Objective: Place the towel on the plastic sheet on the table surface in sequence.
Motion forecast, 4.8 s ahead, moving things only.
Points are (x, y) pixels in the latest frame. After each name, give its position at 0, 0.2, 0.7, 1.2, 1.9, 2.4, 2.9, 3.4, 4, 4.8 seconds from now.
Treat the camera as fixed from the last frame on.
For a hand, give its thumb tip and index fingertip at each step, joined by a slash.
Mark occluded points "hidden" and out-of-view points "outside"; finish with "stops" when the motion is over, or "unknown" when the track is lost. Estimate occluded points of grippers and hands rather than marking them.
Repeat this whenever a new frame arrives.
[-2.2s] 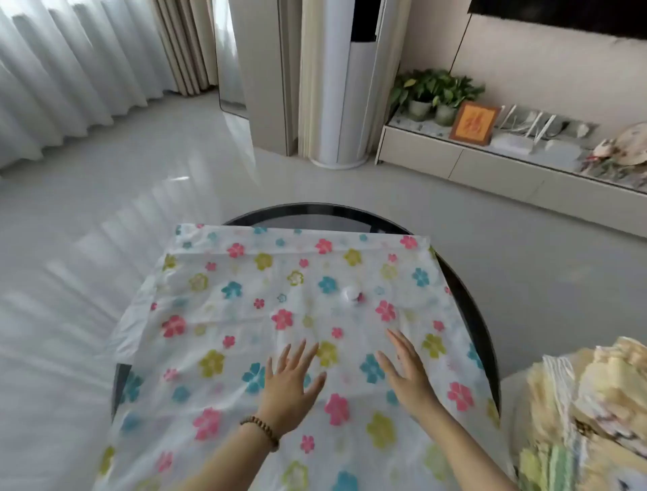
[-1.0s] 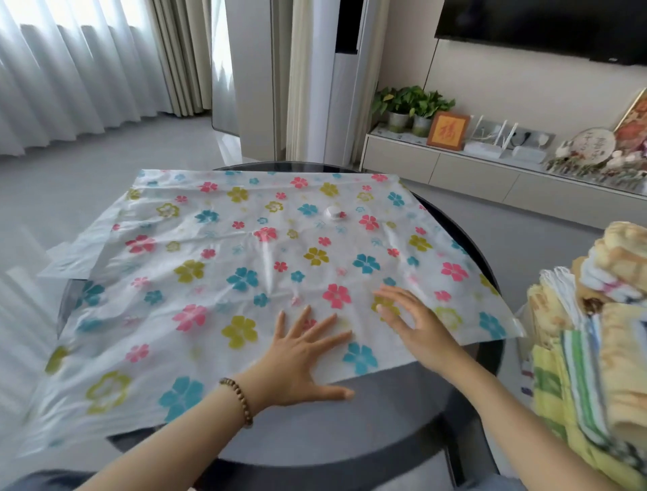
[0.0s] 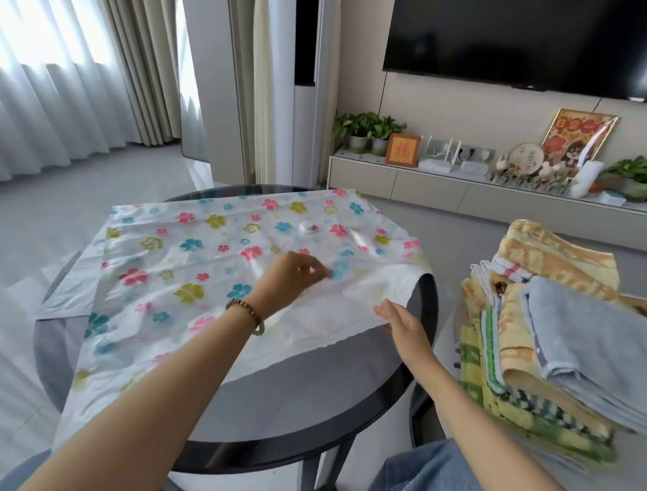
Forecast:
floral plastic vacuum bag: (248, 283) (256, 273) (279, 281) (292, 278) (256, 278) (248, 279) (259, 272) (263, 277) (288, 275) (267, 272)
gray towel: (591, 349) (591, 349) (591, 349) (599, 371) (371, 327) (334, 296) (369, 246) (370, 229) stops
pale yellow towel with orange marks: (521, 349) (521, 349) (521, 349) (521, 349) (521, 349) (521, 349) (521, 349) (521, 349) (561, 358) (363, 311)
left hand: (328, 275)/(328, 275) (353, 222)/(348, 236) (431, 238)/(417, 260) (442, 249)/(418, 271) (371, 209)/(373, 225) (344, 202)/(348, 217) (343, 194)/(350, 208) (391, 228)/(392, 248) (412, 250)/(415, 265) (356, 226)/(358, 227)
right hand: (381, 301)/(373, 301) (405, 286)/(394, 287) (572, 254)/(552, 239) (571, 318)/(558, 311) (368, 256)/(380, 273) (314, 351)/(300, 329) (325, 258)/(323, 246) (463, 306)/(446, 293) (525, 306)/(526, 288) (370, 264)/(373, 270)

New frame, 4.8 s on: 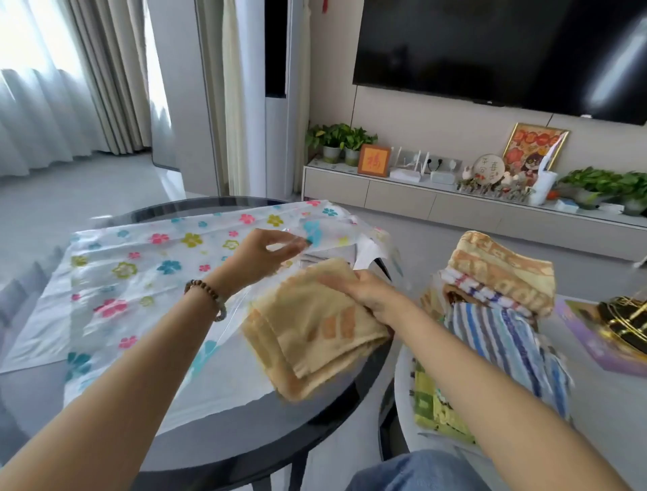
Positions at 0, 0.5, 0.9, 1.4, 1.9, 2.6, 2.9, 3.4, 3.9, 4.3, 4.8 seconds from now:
floral plastic vacuum bag: (222, 289) (212, 290) (215, 284) (218, 285) (233, 291) (236, 288) (232, 289) (228, 284) (211, 286) (206, 277) (210, 287)
pale yellow towel with orange marks: (313, 326) (292, 325) (315, 267) (315, 257) stops
blue striped towel: (511, 354) (511, 354) (511, 354) (511, 354) (511, 354) (510, 365) (518, 364) (314, 331) (277, 306) (275, 275) (264, 272)
left hand: (303, 242)/(307, 243) (289, 243)/(296, 248) (285, 237)/(292, 244) (312, 260)/(316, 267) (333, 269)/(337, 271) (335, 273)/(338, 275) (331, 274)/(330, 282) (290, 223)/(305, 235) (275, 230)/(291, 244) (268, 216)/(287, 234) (276, 236)/(292, 252)
right hand: (319, 279)/(325, 284) (291, 362)/(281, 344) (294, 282)/(297, 267) (346, 335)/(334, 322) (465, 328)/(469, 305) (471, 333)/(475, 307) (482, 323)/(488, 320) (318, 266)/(319, 287) (277, 353)/(271, 322) (247, 292)/(259, 277) (294, 338)/(281, 321)

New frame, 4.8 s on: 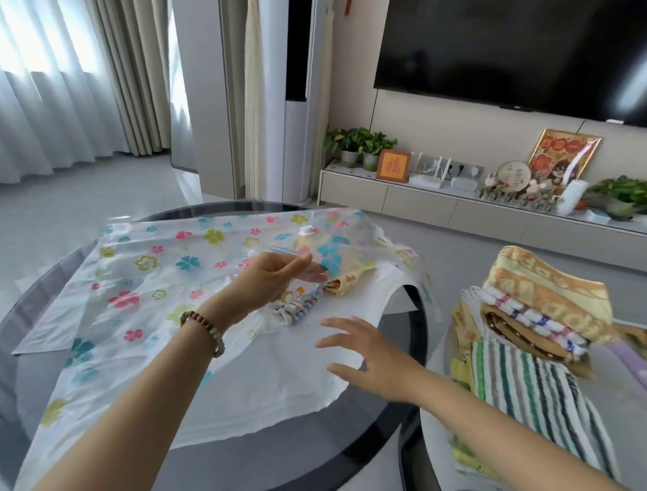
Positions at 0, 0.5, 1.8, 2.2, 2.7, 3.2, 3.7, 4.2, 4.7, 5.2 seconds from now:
floral plastic vacuum bag: (238, 304) (256, 320) (251, 320) (250, 320) (240, 301) (241, 295) (255, 280) (276, 298) (291, 313) (285, 311)
green, brown and white striped towel: (536, 400) (536, 412) (405, 384) (407, 415) (324, 332) (318, 316) (321, 273) (343, 287) stops
green and yellow checked towel: (465, 385) (465, 385) (465, 385) (465, 385) (465, 385) (465, 385) (465, 385) (465, 385) (539, 429) (545, 419)
left hand: (311, 252)/(326, 268) (386, 351)/(383, 330) (311, 430)/(306, 363) (298, 385)/(289, 373) (271, 260)/(278, 269) (313, 254)/(301, 259) (308, 203)/(320, 223) (361, 249)/(371, 264) (364, 283)/(371, 297) (361, 278)/(370, 294)
right hand: (327, 363)/(311, 343) (532, 387)/(558, 357) (420, 368)/(404, 358) (428, 405)/(398, 390) (347, 309)/(329, 320) (318, 339)/(322, 340) (292, 293)/(295, 285) (445, 368)/(430, 360) (538, 402)/(567, 399) (537, 387)/(528, 372)

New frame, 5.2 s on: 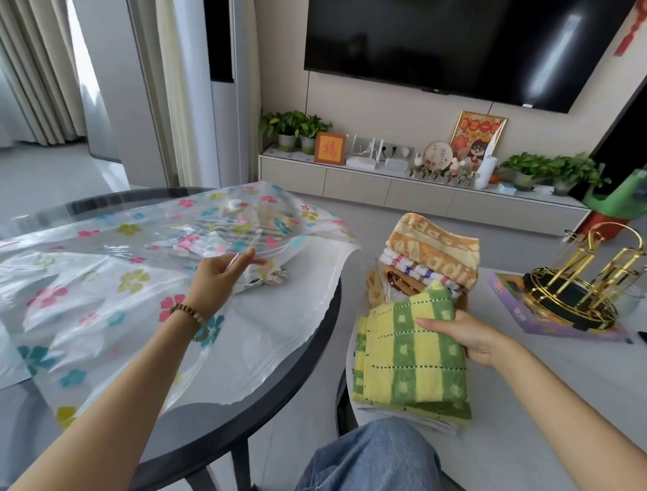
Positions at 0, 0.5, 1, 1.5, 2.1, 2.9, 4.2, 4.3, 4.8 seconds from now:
floral plastic vacuum bag: (177, 283) (140, 269) (120, 284) (162, 295) (189, 296) (155, 298) (126, 292) (131, 293) (146, 293)
green and yellow checked towel: (414, 349) (237, 335) (201, 272) (192, 240) stops
green and yellow checked towel: (404, 400) (404, 400) (404, 400) (404, 400) (410, 373) (385, 322) (196, 298) (198, 287) (199, 293)
left hand: (253, 247)/(265, 261) (169, 192)/(197, 213) (149, 192)/(180, 210) (230, 250)/(250, 262) (261, 259)/(277, 272) (218, 226)/(242, 238) (147, 215)/(188, 231) (151, 215)/(191, 231) (157, 209)/(194, 220)
right hand: (412, 326)/(415, 317) (231, 285)/(214, 282) (216, 275)/(226, 260) (377, 316)/(373, 310) (430, 364)/(436, 369) (408, 292)/(392, 293) (169, 328)/(163, 311) (152, 315)/(158, 302) (211, 339)/(200, 317)

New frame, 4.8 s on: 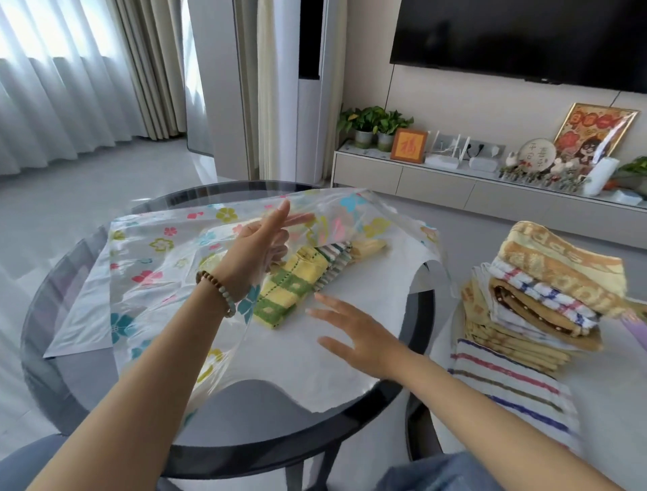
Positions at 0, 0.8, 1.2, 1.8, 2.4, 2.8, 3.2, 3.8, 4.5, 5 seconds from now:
floral plastic vacuum bag: (268, 283) (291, 295) (283, 288) (260, 287) (261, 281) (277, 279) (308, 281) (328, 273) (283, 278) (281, 278)
white towel with red, blue and brown stripes: (516, 395) (510, 409) (529, 376) (348, 285) (360, 272) (369, 268) stops
yellow towel with orange patterned band: (564, 265) (564, 265) (564, 265) (564, 265) (564, 265) (564, 265) (564, 265) (562, 254) (436, 318) (321, 295)
left hand: (289, 203)/(317, 216) (352, 262)/(365, 268) (329, 231)/(354, 245) (306, 210)/(333, 227) (297, 208)/(325, 224) (325, 207)/(351, 223) (371, 227)/(389, 242) (374, 230)/(388, 242) (351, 202)/(372, 215) (296, 190)/(324, 205)
right hand: (316, 335)/(304, 310) (487, 379)/(493, 360) (511, 348)/(499, 333) (369, 268)/(372, 275) (323, 308)/(321, 280) (341, 299)/(338, 272) (528, 271)/(527, 257) (536, 254)/(558, 275) (460, 260)/(432, 281) (342, 249)/(329, 269)

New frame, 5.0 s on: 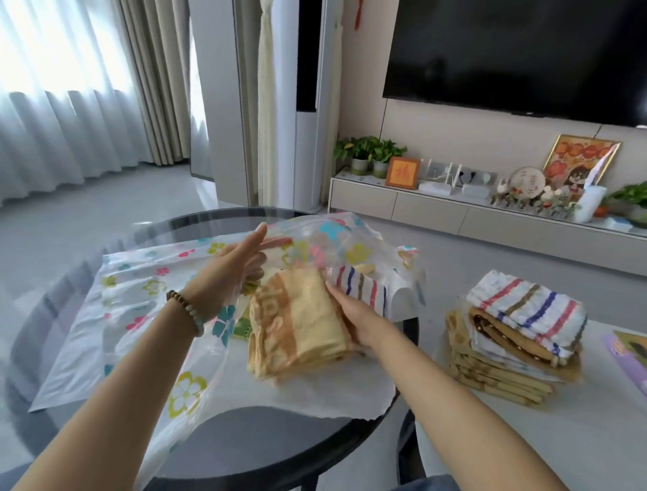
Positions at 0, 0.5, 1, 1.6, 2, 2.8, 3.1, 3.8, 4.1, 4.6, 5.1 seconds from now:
floral plastic vacuum bag: (253, 309) (248, 313) (249, 304) (268, 312) (272, 309) (252, 304) (249, 301) (255, 305) (256, 304) (262, 317) (279, 316)
yellow towel with orange patterned band: (300, 322) (263, 326) (266, 310) (282, 312) stops
white towel with red, blue and brown stripes: (528, 312) (528, 312) (528, 312) (528, 312) (526, 301) (417, 308) (325, 357) (334, 304) (344, 305) (347, 310) (347, 310)
tan brown towel: (521, 344) (521, 344) (521, 344) (521, 344) (521, 344) (521, 344) (521, 344) (521, 344) (521, 344) (521, 344) (515, 315)
left hand: (268, 226)/(296, 239) (267, 232)/(294, 249) (268, 232)/(297, 244) (306, 255)/(329, 265) (304, 256)/(316, 261) (298, 235)/(321, 242) (282, 215)/(310, 227) (281, 226)/(309, 236) (287, 239)/(314, 251) (300, 255)/(322, 268) (294, 255)/(306, 267)
right hand: (320, 277)/(309, 297) (264, 354)/(256, 327) (273, 331)/(267, 312) (491, 311)/(502, 287) (488, 316)/(503, 296) (450, 259)/(428, 277) (341, 295)/(329, 309) (315, 308)/(314, 281) (319, 308)/(318, 289) (463, 308)/(453, 309) (472, 327)/(504, 297)

